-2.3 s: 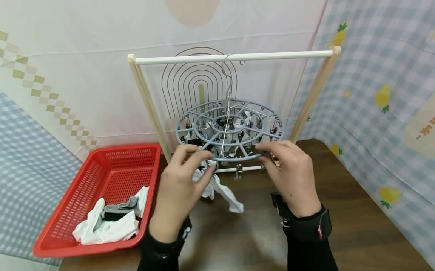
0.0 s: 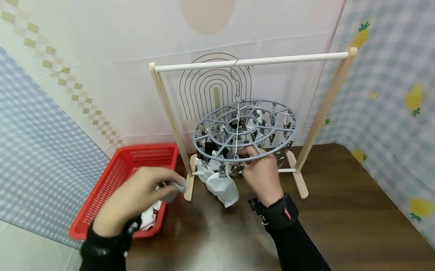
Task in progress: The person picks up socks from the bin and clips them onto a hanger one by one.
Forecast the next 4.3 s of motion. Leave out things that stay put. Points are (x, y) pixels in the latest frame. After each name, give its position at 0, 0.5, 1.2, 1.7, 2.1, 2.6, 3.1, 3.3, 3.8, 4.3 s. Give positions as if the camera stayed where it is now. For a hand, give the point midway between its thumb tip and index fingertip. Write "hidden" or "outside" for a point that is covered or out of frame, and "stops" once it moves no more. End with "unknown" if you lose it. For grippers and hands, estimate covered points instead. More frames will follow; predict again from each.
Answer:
gray sock: (173, 192) (243, 208) (235, 183) (235, 178) (237, 177) (229, 173) stops
left hand: (185, 188) (241, 182) (229, 166) (224, 166) (226, 169) (230, 161) (218, 150) (213, 147) stops
right hand: (242, 158) (247, 161) (243, 159) (273, 161) (278, 151) (266, 153) (248, 157) (240, 157) (225, 168) (215, 162)

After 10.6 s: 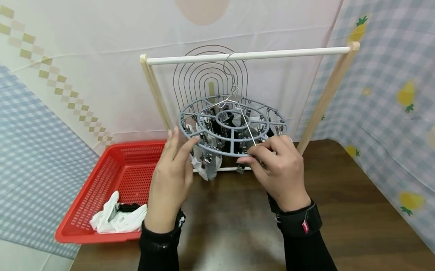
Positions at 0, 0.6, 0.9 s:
right hand: (246, 158) (225, 168) (226, 155)

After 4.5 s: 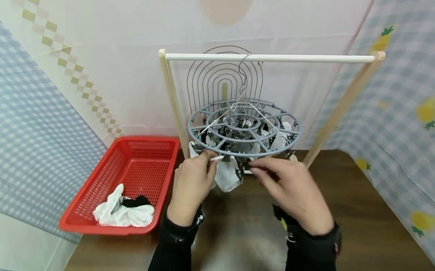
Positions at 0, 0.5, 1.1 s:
left hand: (219, 158) (212, 157) (218, 149)
right hand: (254, 163) (266, 157) (242, 178)

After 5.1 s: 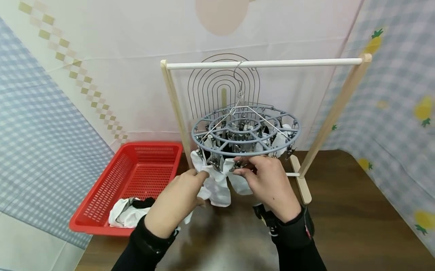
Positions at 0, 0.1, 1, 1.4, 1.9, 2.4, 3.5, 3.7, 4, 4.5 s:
white sock: hidden (196, 201) (225, 190) (226, 192) (223, 189) (217, 186) (216, 170) (216, 170) hidden hidden

